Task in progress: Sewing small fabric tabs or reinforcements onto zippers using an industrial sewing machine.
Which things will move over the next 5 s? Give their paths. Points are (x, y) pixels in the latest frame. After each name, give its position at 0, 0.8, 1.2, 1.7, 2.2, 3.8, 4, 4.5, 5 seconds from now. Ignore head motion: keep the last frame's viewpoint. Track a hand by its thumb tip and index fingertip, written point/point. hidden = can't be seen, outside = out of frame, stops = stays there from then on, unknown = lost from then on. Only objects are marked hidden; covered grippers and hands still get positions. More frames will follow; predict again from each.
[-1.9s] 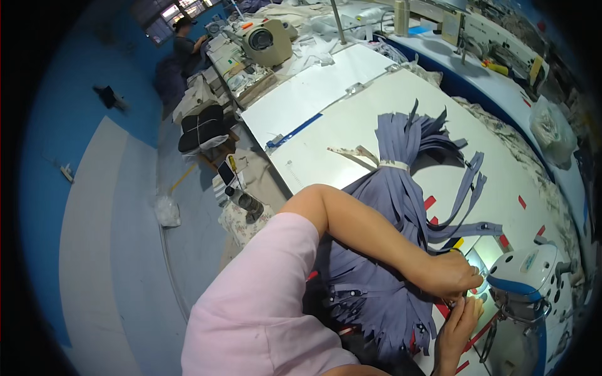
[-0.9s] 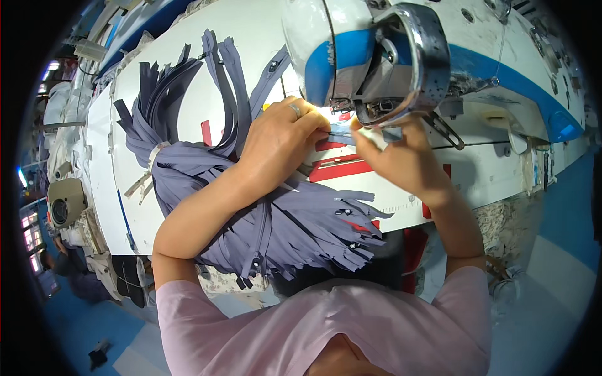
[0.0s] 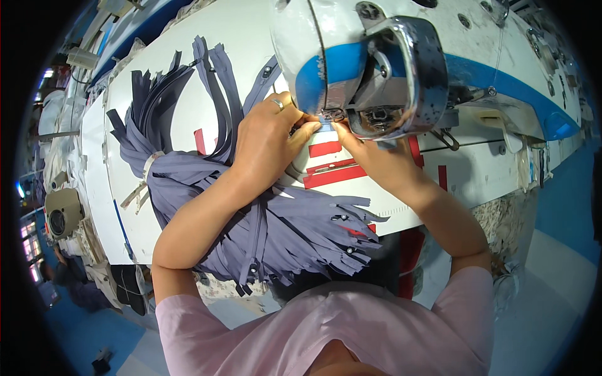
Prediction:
gray-purple zipper: (325, 125) (321, 124) (320, 124) (320, 125) (319, 124) (302, 115) (265, 61) (236, 72) (236, 72)
gray-purple zipper: hidden hidden hidden hidden hidden hidden hidden (302, 173) (284, 173)
left hand: (314, 130)/(304, 122) (299, 122)/(295, 112) (301, 123)/(298, 110) (301, 125)/(297, 109) (302, 121)/(297, 107) (297, 108)/(296, 95) (250, 66)/(250, 62) (230, 86)/(241, 76) (244, 165)/(250, 148)
right hand: (351, 135)/(339, 118) (345, 127)/(346, 114) (343, 131)/(342, 113) (345, 124)/(348, 118) (348, 134)/(339, 110) (355, 131)/(344, 111) (345, 126)/(350, 121) (321, 175)/(319, 153) (317, 177)/(315, 162)

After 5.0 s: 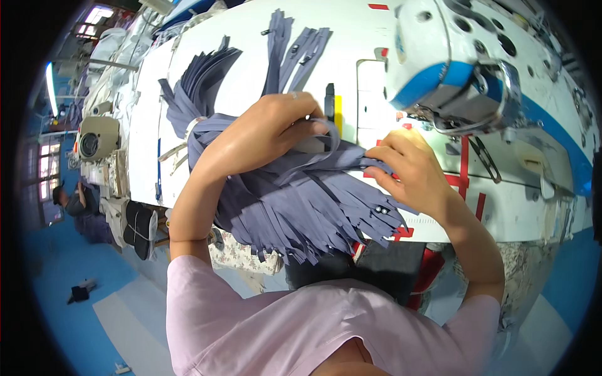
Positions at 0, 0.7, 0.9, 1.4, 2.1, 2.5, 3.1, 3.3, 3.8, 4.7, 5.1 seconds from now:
gray-purple zipper: (343, 158) (375, 129) (380, 130) (390, 134) (392, 134) (388, 125) (382, 123) stops
left hand: (309, 139)/(320, 125) (368, 133)/(370, 119) (370, 132)/(372, 117) (376, 139)/(372, 125) (380, 136)/(377, 126) (379, 122)/(369, 112) (372, 117)/(370, 103) (370, 119)/(370, 102) (366, 117)/(368, 101) (364, 119)/(363, 103) (364, 117)/(367, 97)
right hand: (371, 171)/(373, 156) (407, 141)/(414, 136) (397, 145)/(400, 134) (403, 147)/(406, 136) (406, 147)/(409, 141) (407, 133)/(415, 129) (409, 149)/(399, 125) (407, 149)/(400, 127) (411, 134)/(414, 133) (409, 132)/(411, 129) (412, 129)/(416, 130)

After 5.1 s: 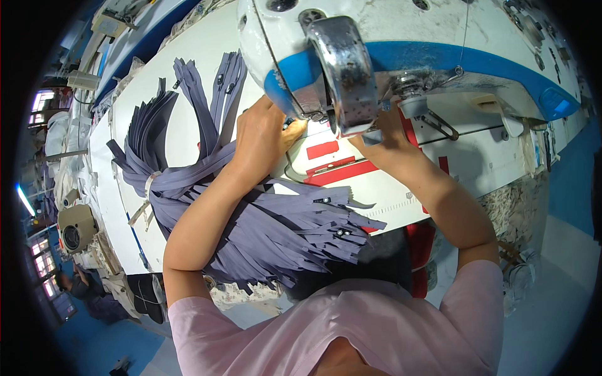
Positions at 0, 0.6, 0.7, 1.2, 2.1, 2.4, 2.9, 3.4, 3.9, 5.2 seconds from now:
gray-purple zipper: (314, 127) (313, 126) (316, 125) (222, 88) hidden hidden hidden hidden hidden hidden
gray-purple zipper: hidden hidden hidden hidden (303, 149) (308, 153) (321, 138) (322, 138) (329, 134) (316, 128)
left hand: (295, 126)/(291, 105) (298, 125)/(285, 110) (300, 124)/(285, 108) (278, 165)/(277, 147) (262, 140)/(261, 131) (289, 156)/(280, 144) (307, 146)/(307, 132) (310, 146)/(305, 133) (317, 141)/(313, 134) (299, 125)/(296, 108)
right hand: (344, 121)/(349, 120) (345, 117)/(352, 114) (347, 114)/(352, 108) (334, 129)/(346, 127) (337, 147)/(337, 144) (335, 153)/(335, 148) (342, 139)/(350, 135) (341, 139)/(348, 133) (348, 136)/(349, 128) (347, 133)/(338, 115)

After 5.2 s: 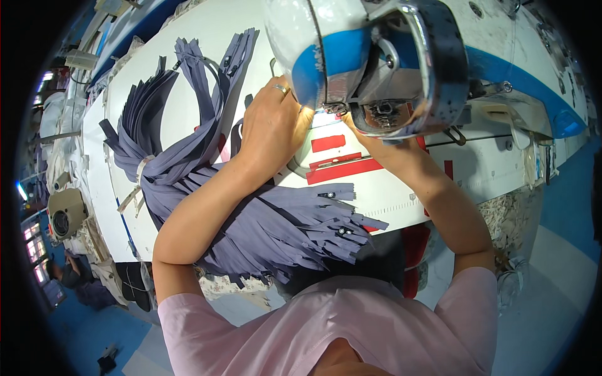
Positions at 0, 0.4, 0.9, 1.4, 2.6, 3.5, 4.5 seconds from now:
gray-purple zipper: (322, 119) (320, 119) (321, 119) (320, 118) (305, 103) hidden hidden
left hand: (304, 115)/(303, 97) (303, 115)/(301, 100) (304, 115)/(301, 98) (301, 113)/(295, 100) (296, 105)/(287, 94) (311, 138)/(299, 150) (319, 132)/(313, 125)
right hand: (352, 127)/(344, 108) (350, 121)/(354, 114) (349, 120)/(352, 115) (352, 118)/(353, 111) (349, 133)/(357, 127) (357, 138)/(363, 136) (349, 131)/(355, 126)

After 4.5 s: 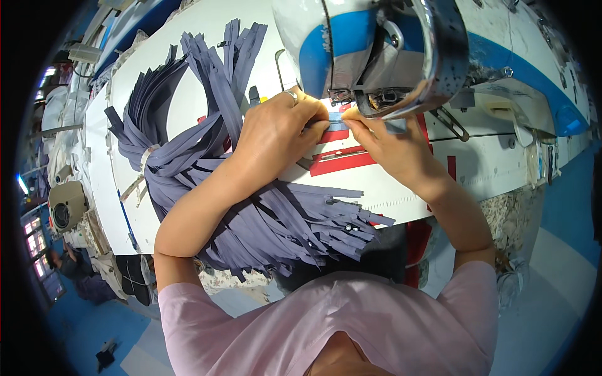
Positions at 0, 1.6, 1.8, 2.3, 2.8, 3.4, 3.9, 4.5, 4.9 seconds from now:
gray-purple zipper: (335, 120) (326, 113) (324, 113) (326, 112) (326, 112) (325, 112) (321, 110) hidden hidden
gray-purple zipper: hidden hidden hidden hidden hidden hidden hidden (269, 175) (281, 149)
left hand: (323, 125)/(318, 117) (304, 112)/(303, 92) (305, 110)/(303, 88) (300, 112)/(304, 87) (302, 111)/(301, 88) (303, 110)/(299, 87) (303, 107)/(303, 87) (255, 40)/(250, 35) (292, 100)/(294, 89)
right hand: (353, 124)/(360, 119) (351, 111)/(356, 108) (351, 113)/(358, 110) (350, 110)/(353, 103) (350, 110)/(357, 106) (352, 111)/(365, 113) (350, 114)/(357, 106) (305, 227)/(314, 188) (312, 170)/(317, 167)

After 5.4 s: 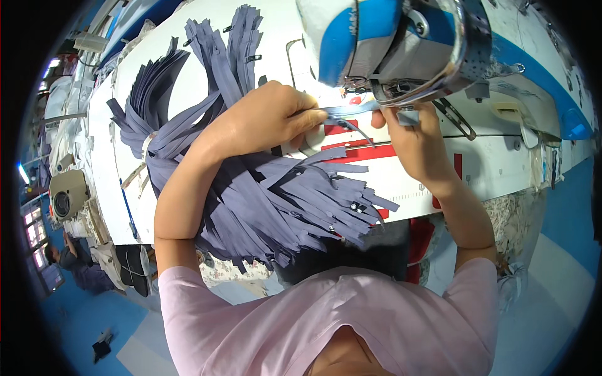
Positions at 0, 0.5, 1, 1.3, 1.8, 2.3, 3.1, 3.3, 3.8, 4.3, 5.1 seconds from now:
gray-purple zipper: (337, 114) (326, 109) (344, 109) (345, 109) (335, 104) (331, 105) (330, 105) (329, 105) (331, 105) (332, 105) (257, 54)
left hand: (325, 111)/(311, 125) (297, 110)/(280, 112) (327, 112)/(323, 101) (329, 112)/(323, 101) (319, 100)/(309, 92) (312, 98)/(305, 88) (312, 97)/(304, 85) (311, 98)/(302, 86) (313, 100)/(304, 84) (313, 103)/(304, 84) (248, 35)/(251, 26)
right hand: (378, 107)/(381, 106) (361, 121)/(370, 109) (366, 122)/(374, 114) (364, 123)/(368, 107) (360, 107)/(364, 97) (357, 118)/(352, 97) (358, 119)/(352, 96) (362, 119)/(353, 96) (359, 106)/(364, 101) (358, 104)/(361, 102) (347, 165)/(353, 151)

